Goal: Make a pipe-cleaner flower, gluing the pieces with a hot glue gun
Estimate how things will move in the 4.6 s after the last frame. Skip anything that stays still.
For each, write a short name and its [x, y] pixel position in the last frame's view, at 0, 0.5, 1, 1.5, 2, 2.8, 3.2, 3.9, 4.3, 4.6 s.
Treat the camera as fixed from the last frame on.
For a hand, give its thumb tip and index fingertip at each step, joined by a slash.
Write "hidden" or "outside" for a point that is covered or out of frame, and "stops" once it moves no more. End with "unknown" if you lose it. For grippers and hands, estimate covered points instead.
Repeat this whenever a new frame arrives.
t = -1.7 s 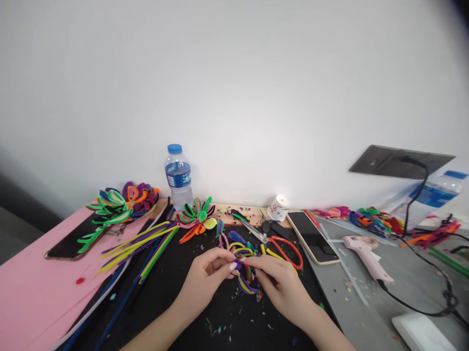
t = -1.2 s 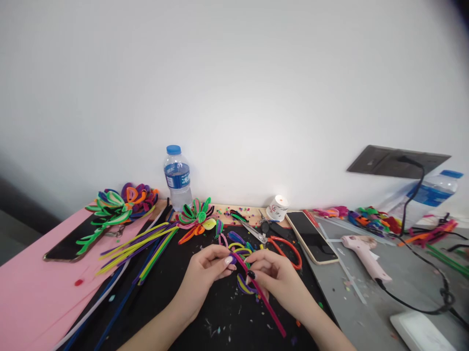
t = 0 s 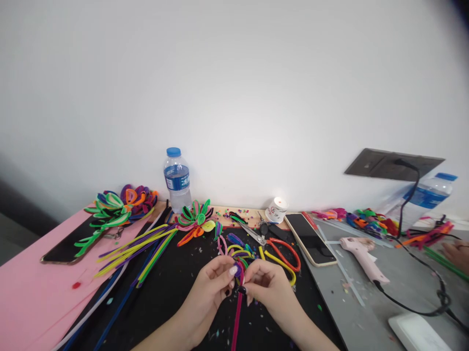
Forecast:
magenta pipe cleaner with purple coil: [240, 276] [242, 278] [243, 279] [239, 274] [236, 264] stops
left hand: [239, 270]/[235, 264] [241, 271]/[239, 272] [243, 274]/[241, 272] [236, 265]/[234, 265] [230, 264]/[226, 256] [233, 269]/[234, 262] [234, 269]/[235, 263] [234, 268]/[234, 260] [233, 268]/[234, 262] [234, 268]/[235, 266]
right hand: [239, 287]/[246, 283] [239, 290]/[251, 274] [239, 289]/[249, 278] [239, 287]/[249, 273] [248, 272]/[241, 267] [247, 272]/[251, 283] [254, 268]/[252, 279] [253, 271]/[251, 282] stops

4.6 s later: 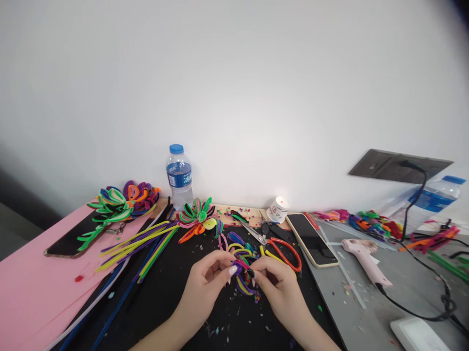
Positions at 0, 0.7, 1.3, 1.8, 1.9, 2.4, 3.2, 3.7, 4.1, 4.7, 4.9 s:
magenta pipe cleaner with purple coil: [240, 264] [242, 267] [241, 273] [242, 277] stops
left hand: [235, 267]/[236, 265] [236, 268]/[235, 268] [237, 268]/[236, 266] [242, 272]/[240, 272] [241, 273]/[239, 272] [242, 275]/[241, 273] [240, 274]/[240, 270] [241, 274]/[240, 269] [243, 276]/[243, 271] [241, 273]/[240, 267] [243, 271]/[241, 264]
right hand: [254, 272]/[252, 283] [246, 273]/[248, 283] [242, 284]/[245, 285] [239, 287]/[245, 283] [239, 286]/[245, 282] [239, 285]/[246, 280] [242, 282]/[243, 267] [242, 284]/[236, 269] [242, 283]/[238, 272] [240, 284]/[246, 271] [242, 283]/[247, 273]

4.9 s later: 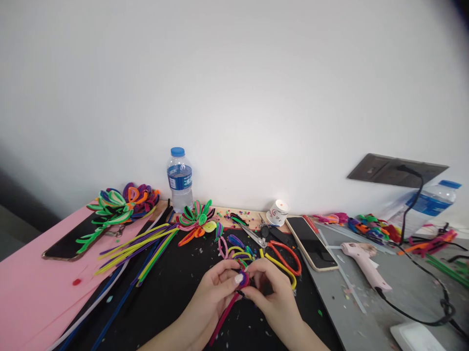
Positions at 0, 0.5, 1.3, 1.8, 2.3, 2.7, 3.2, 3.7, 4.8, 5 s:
magenta pipe cleaner with purple coil: [244, 280] [240, 275] [244, 293] [240, 277] [237, 278] [240, 278] [243, 278] [243, 283] [244, 287] [243, 287]
left hand: [243, 274]/[242, 268] [238, 271]/[234, 263] [248, 290]/[245, 274] [242, 283]/[243, 269] [242, 284]/[243, 278] [242, 285]/[245, 275] [242, 278]/[249, 271] [245, 282]/[243, 278] [246, 283]/[240, 284] [245, 282]/[239, 284]
right hand: [242, 287]/[247, 277] [248, 279]/[246, 272] [248, 291]/[248, 290] [255, 270]/[248, 268] [246, 277]/[244, 285] [247, 274]/[248, 285] [249, 273]/[251, 285] [247, 277]/[250, 288] stops

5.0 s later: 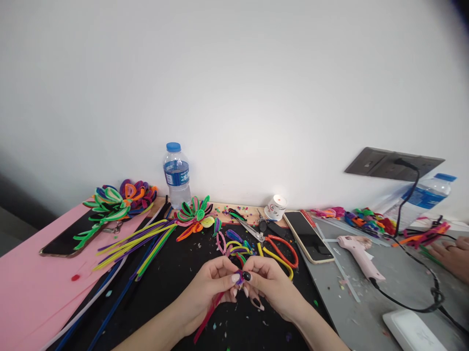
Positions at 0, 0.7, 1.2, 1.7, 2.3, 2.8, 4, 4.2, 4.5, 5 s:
magenta pipe cleaner with purple coil: [240, 280] [234, 278] [237, 283] [237, 281] [241, 267] [240, 270] stops
left hand: [242, 274]/[236, 277] [238, 270]/[234, 270] [239, 276]/[240, 277] [240, 273]/[244, 274] [240, 270]/[240, 267] [238, 269]/[241, 274] [238, 273]/[239, 277] [238, 273]/[240, 277] [238, 271]/[239, 274] [236, 271]/[237, 272]
right hand: [244, 273]/[247, 282] [246, 266]/[247, 276] [245, 271]/[244, 273] [241, 278]/[239, 275] [242, 270]/[244, 270] [245, 272]/[242, 268] [248, 273]/[242, 274] [247, 273]/[241, 273] [248, 273]/[243, 271] [246, 273]/[244, 268]

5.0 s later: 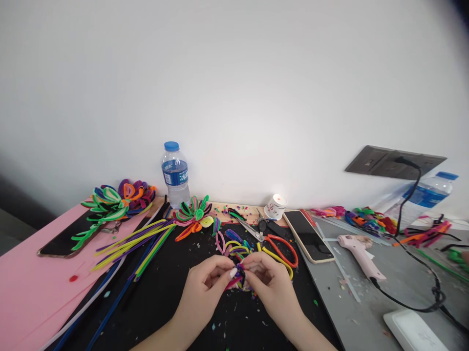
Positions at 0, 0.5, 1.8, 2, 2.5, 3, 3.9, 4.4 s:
left hand: [235, 271]/[236, 272] [233, 272]/[237, 274] [235, 273]/[236, 271] [235, 273]/[238, 275] [234, 273]/[236, 282] [235, 274]/[239, 274] stops

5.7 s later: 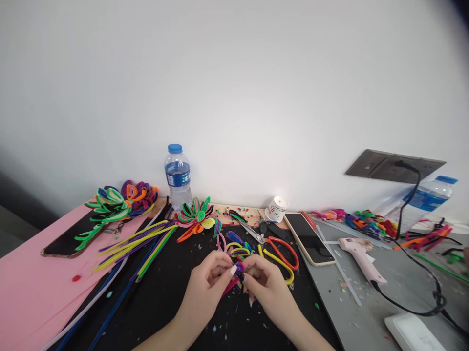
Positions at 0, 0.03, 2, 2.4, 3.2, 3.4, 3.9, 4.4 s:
magenta pipe cleaner with purple coil: [238, 271] [237, 273] [233, 251] [236, 241] [239, 248] stops
pink hot glue gun: [359, 253] [359, 253] [369, 236] [295, 253] [273, 260] stops
left hand: [234, 268]/[233, 267] [235, 268]/[233, 267] [222, 254]/[224, 246] [222, 257]/[222, 246] [226, 262]/[226, 251] stops
right hand: [240, 272]/[242, 273] [241, 271]/[243, 273] [348, 241]/[348, 241] [291, 262]/[283, 262] [268, 266]/[262, 274] stops

